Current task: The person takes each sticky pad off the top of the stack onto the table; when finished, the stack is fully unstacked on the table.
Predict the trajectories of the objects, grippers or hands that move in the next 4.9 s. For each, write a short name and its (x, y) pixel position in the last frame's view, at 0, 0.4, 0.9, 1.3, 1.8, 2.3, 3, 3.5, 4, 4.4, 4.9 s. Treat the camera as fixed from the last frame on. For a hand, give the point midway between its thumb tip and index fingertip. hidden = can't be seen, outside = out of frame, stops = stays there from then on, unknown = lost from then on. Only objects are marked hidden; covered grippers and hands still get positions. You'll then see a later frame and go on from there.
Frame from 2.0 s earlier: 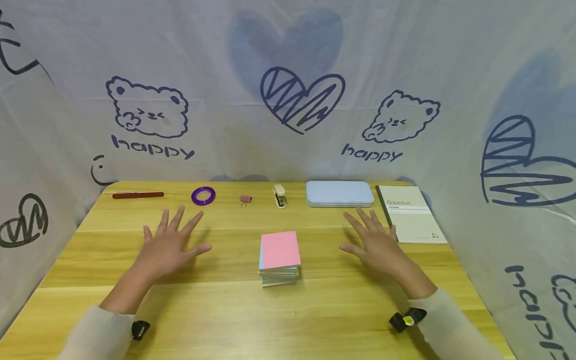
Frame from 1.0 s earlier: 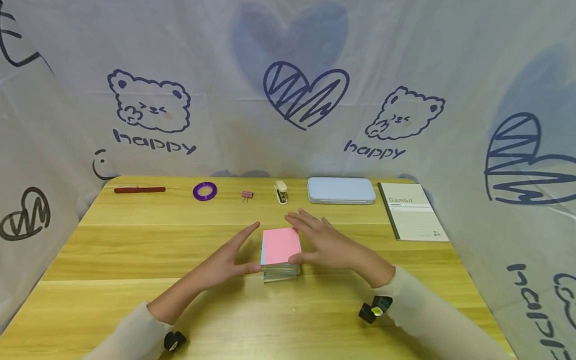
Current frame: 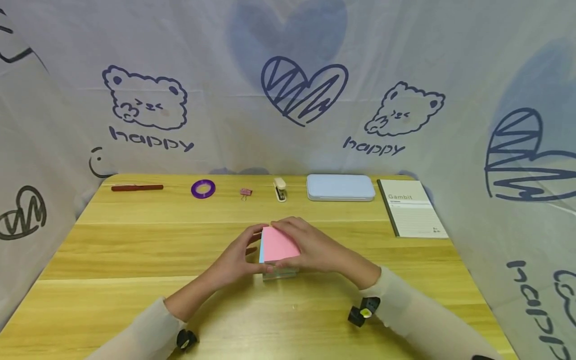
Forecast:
pink sticky note pad: (281, 244) (283, 237) (294, 214) (304, 206) (307, 215) stops
right hand: (272, 240) (275, 235) (286, 214) (297, 205) (299, 214) (300, 216) (299, 215) (296, 212) (291, 223) (279, 240) (275, 244)

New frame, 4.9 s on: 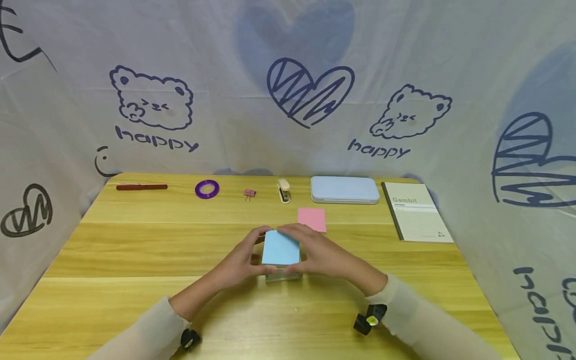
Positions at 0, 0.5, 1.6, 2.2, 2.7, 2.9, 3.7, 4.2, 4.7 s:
blue sticky note pad: (281, 247) (282, 246) (323, 224) (342, 219) stops
right hand: (279, 246) (280, 245) (317, 222) (336, 217) (338, 218) (339, 219) (333, 219) (308, 231) (285, 246)

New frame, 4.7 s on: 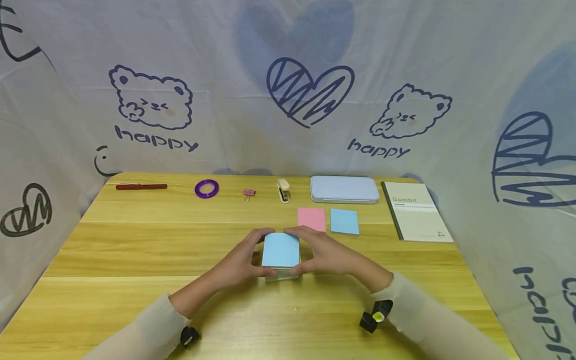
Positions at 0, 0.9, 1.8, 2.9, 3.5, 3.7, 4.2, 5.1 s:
blue sticky note pad: (281, 250) (294, 248) (370, 223) (377, 224) stops
right hand: (285, 246) (293, 244) (365, 221) (370, 219) (357, 221) (347, 223) (315, 235) (281, 249)

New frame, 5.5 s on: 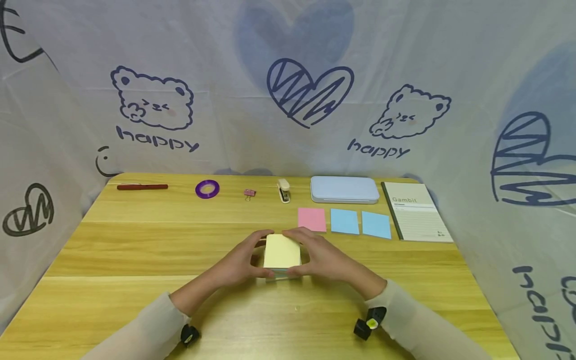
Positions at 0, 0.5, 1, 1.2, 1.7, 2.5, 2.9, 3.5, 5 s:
yellow sticky note pad: (283, 251) (307, 245) (326, 243) (324, 250) stops
blue sticky note pad: hidden (281, 253) (281, 253) (281, 253) (281, 253) (281, 253) (281, 253) (282, 253) (325, 250)
right hand: (283, 248) (306, 242) (323, 240) (321, 245) (318, 250) (315, 243) (300, 241) (284, 250) (322, 246)

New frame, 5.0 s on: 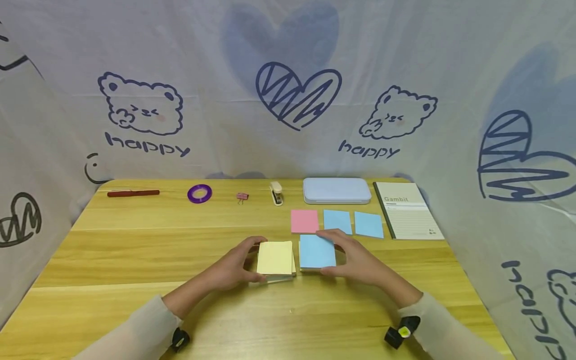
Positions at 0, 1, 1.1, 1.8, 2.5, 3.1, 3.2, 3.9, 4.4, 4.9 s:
blue sticky note pad: (318, 251) (350, 256) stops
yellow sticky note pad: (275, 257) (275, 257) (275, 257) (275, 257) (275, 257) (275, 257) (275, 257) (276, 257) (291, 254) (329, 252)
right hand: (314, 247) (344, 252) (344, 253) (344, 252) (325, 246) (287, 251) (283, 252) (276, 253) (291, 249) (325, 248)

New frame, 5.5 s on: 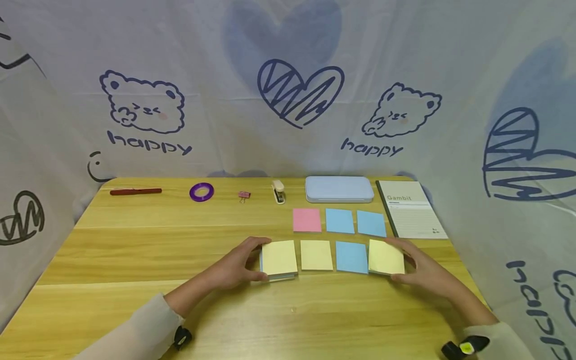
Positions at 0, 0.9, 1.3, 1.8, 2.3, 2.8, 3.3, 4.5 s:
yellow sticky note pad: (280, 257) (280, 257) (280, 257) (280, 257) (280, 257) (279, 257) (309, 266) (318, 297)
right hand: (379, 252) (382, 258) (366, 251) (320, 250) (285, 254) (280, 253) (307, 262) (316, 284)

